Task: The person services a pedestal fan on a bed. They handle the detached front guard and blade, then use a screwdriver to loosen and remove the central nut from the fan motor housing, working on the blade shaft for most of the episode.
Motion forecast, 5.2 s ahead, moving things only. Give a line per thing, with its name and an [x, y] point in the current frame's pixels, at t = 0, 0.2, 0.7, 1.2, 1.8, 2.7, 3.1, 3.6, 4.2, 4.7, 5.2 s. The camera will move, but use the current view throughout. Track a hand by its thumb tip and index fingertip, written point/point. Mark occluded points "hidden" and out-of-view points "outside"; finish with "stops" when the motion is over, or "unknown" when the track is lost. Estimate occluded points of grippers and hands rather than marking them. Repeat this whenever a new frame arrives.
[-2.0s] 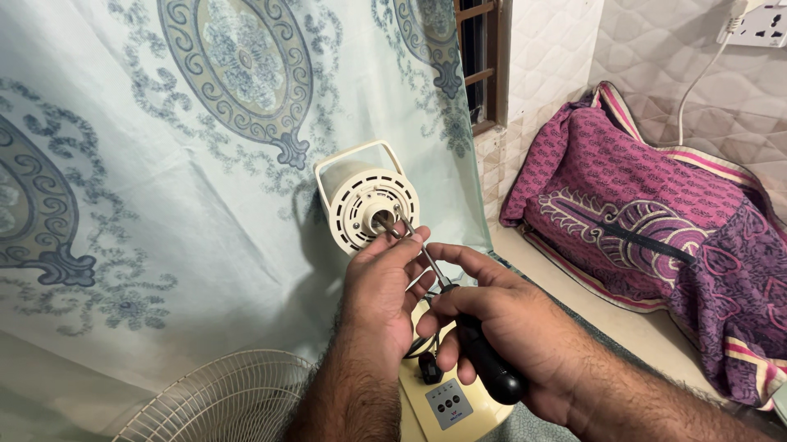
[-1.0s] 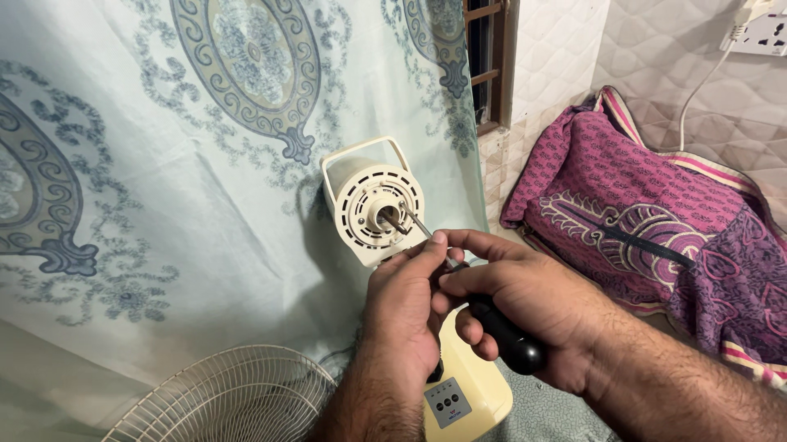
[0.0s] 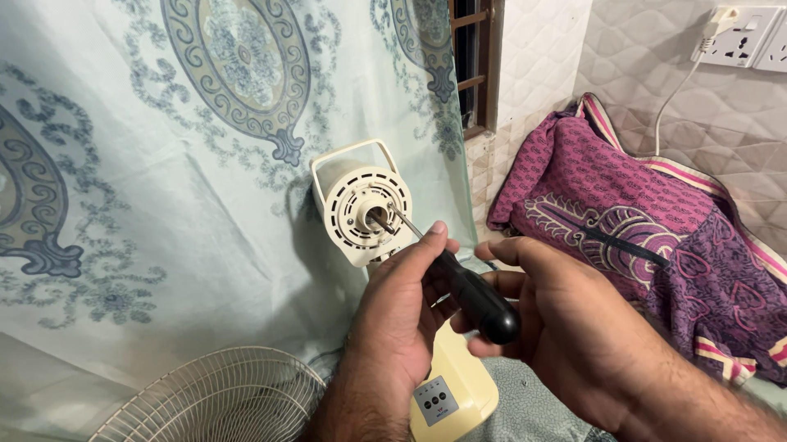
black-handled screwdriver: [457, 277] [454, 269] [464, 278] [468, 282] [468, 275] [472, 277] [480, 280] [486, 269] [480, 267] [488, 282] [486, 271]
left hand: [434, 234]/[447, 252] [435, 225]/[453, 242] [442, 239]/[465, 264] [440, 243]/[475, 261] [422, 236]/[464, 258] [428, 254]/[477, 247] [437, 243]/[495, 259] [438, 239]/[493, 254] [440, 247]/[485, 239] [446, 237]/[498, 256] [441, 247]/[475, 244]
right hand: [492, 248]/[460, 277] [480, 271]/[461, 283] [462, 304]/[465, 286] [458, 324]/[457, 283] [495, 269]/[482, 276] [484, 313]/[485, 281] [486, 322]/[491, 270] [491, 315]/[508, 251] [495, 313]/[497, 274] [493, 328]/[496, 269] [495, 309]/[514, 275]

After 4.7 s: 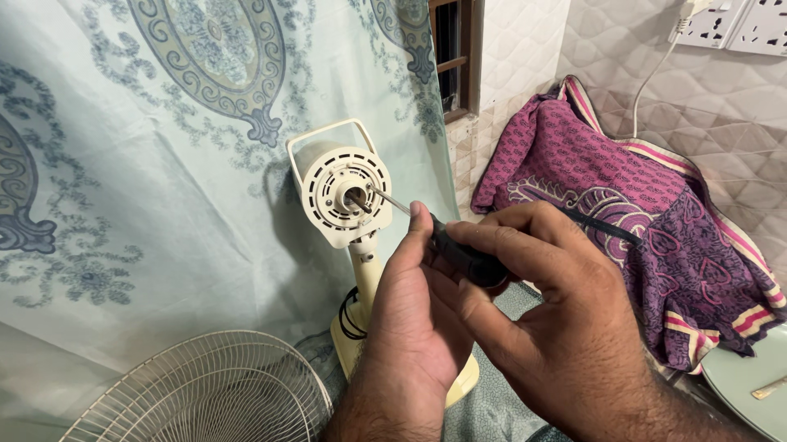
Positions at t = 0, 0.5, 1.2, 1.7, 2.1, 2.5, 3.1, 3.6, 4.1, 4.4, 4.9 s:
black-handled screwdriver: [450, 248] [451, 239] [454, 236] [452, 238] [457, 240] [452, 252] [463, 258] [463, 260] [462, 255] [465, 259] [466, 266]
left hand: [412, 206]/[465, 225] [407, 217]/[444, 215] [412, 213]/[473, 228] [404, 211]/[470, 228] [412, 222]/[457, 224] [408, 223]/[453, 243] [417, 234]/[461, 241] [422, 238]/[465, 224] [427, 241]/[461, 237] [428, 244]/[458, 233] [422, 237]/[465, 253]
right hand: [450, 290]/[453, 231] [456, 274]/[477, 241] [479, 281]/[469, 239] [457, 283]/[484, 225] [464, 278]/[478, 243] [471, 298]/[463, 252] [467, 304]/[476, 247] [474, 299]/[481, 258] [480, 298]/[467, 263] [469, 298]/[486, 252] [485, 305]/[490, 264]

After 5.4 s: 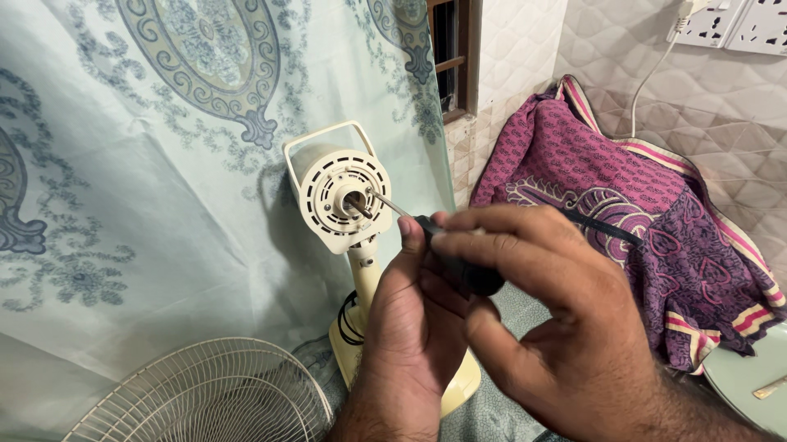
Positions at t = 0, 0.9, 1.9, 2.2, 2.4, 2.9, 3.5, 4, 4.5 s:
black-handled screwdriver: [440, 241] [440, 256] [456, 258] [456, 262] [456, 265] [455, 273] [446, 262] [443, 252] [446, 262]
left hand: [399, 225]/[443, 223] [388, 225]/[428, 240] [402, 227]/[459, 244] [412, 228]/[459, 252] [415, 230]/[461, 250] [413, 238]/[457, 249] [419, 250]/[454, 228] [415, 240]/[441, 220] [407, 238]/[439, 222]
right hand: [473, 304]/[452, 238] [461, 319]/[429, 275] [461, 308]/[471, 250] [461, 313]/[461, 261] [464, 318]/[469, 257] [480, 256]/[452, 288] [455, 261]/[461, 307] [441, 290]/[487, 284] [473, 243]/[443, 277]

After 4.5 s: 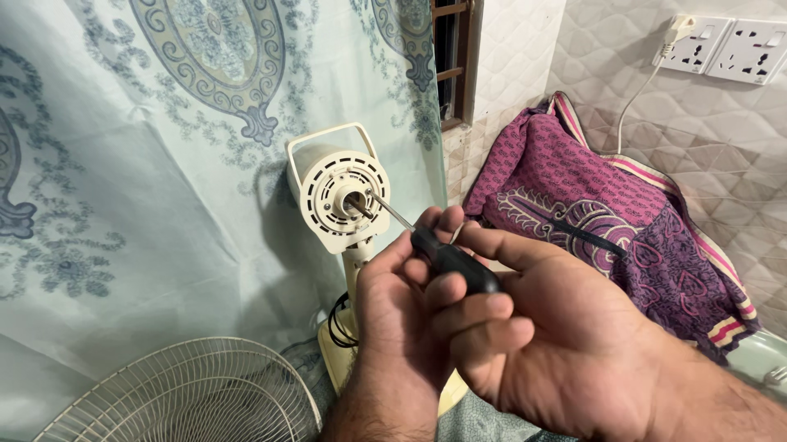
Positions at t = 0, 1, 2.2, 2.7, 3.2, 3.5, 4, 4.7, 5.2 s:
black-handled screwdriver: [443, 255] [434, 251] [442, 243] [444, 239] [448, 246] [437, 246] [434, 242] [443, 256] [436, 254]
left hand: [401, 230]/[435, 215] [401, 240]/[431, 231] [425, 224]/[447, 214] [399, 218]/[438, 213] [399, 215]/[432, 212] [395, 218]/[428, 206] [395, 226]/[426, 212] [397, 222]/[423, 222] [390, 225]/[420, 219]
right hand: [473, 234]/[441, 268] [421, 279]/[435, 266] [427, 274]/[443, 250] [425, 275]/[431, 222] [473, 222]/[438, 244] [458, 225]/[433, 265] [439, 282]/[439, 231] [495, 226]/[449, 275] [465, 250]/[443, 296]

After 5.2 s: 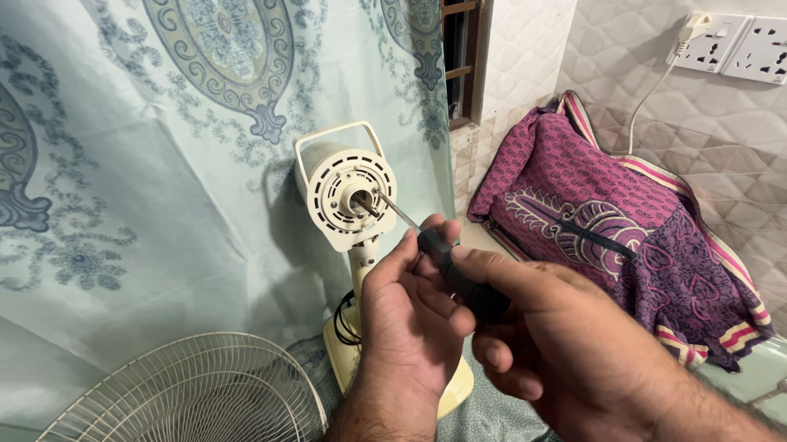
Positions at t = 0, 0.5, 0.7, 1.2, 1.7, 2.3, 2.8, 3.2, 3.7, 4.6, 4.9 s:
left hand: [404, 233]/[432, 228] [404, 232]/[440, 225] [402, 230]/[439, 227] [404, 237]/[440, 228] [409, 229]/[444, 217] [403, 223]/[443, 218] [407, 228]/[440, 224] [401, 226]/[436, 219] [403, 228]/[437, 235] [405, 242]/[433, 230] [401, 230]/[435, 216]
right hand: [475, 259]/[454, 302] [453, 296]/[454, 230] [443, 291]/[459, 223] [478, 253]/[442, 269] [472, 250]/[450, 274] [446, 294]/[439, 226] [491, 258]/[465, 294] [482, 248]/[450, 279] [448, 296]/[462, 244] [493, 246]/[452, 271] [475, 253]/[458, 292]

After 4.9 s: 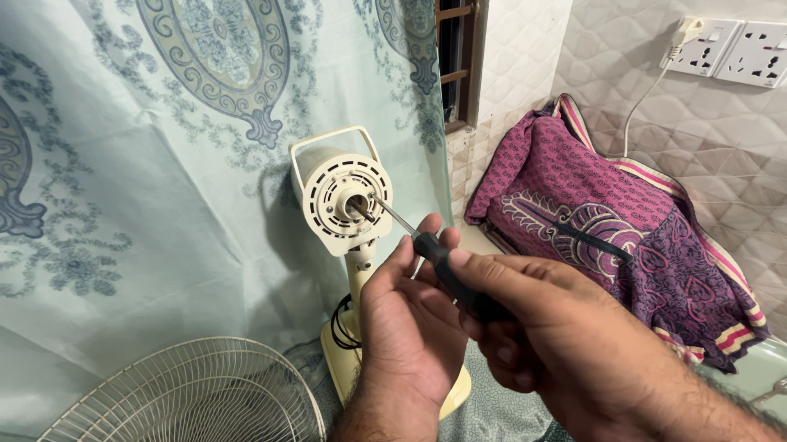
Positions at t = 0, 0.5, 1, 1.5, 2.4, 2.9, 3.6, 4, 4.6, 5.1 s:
black-handled screwdriver: [445, 263] [444, 273] [447, 272] [446, 271] [448, 268] [454, 273] [453, 278] [456, 269] [460, 266] [466, 268]
left hand: [400, 241]/[434, 226] [400, 235]/[437, 224] [402, 245]/[422, 235] [403, 247]/[425, 228] [398, 237]/[426, 230] [416, 250]/[425, 222] [406, 236]/[427, 230] [412, 239]/[423, 228] [381, 203]/[385, 198] [379, 209]/[380, 201]
right hand: [473, 264]/[456, 302] [435, 325]/[448, 260] [506, 242]/[470, 276] [478, 273]/[438, 294] [436, 322]/[452, 249] [493, 268]/[460, 271] [443, 329]/[459, 260] [456, 289]/[458, 264] [463, 283]/[466, 263] [471, 287]/[473, 266]

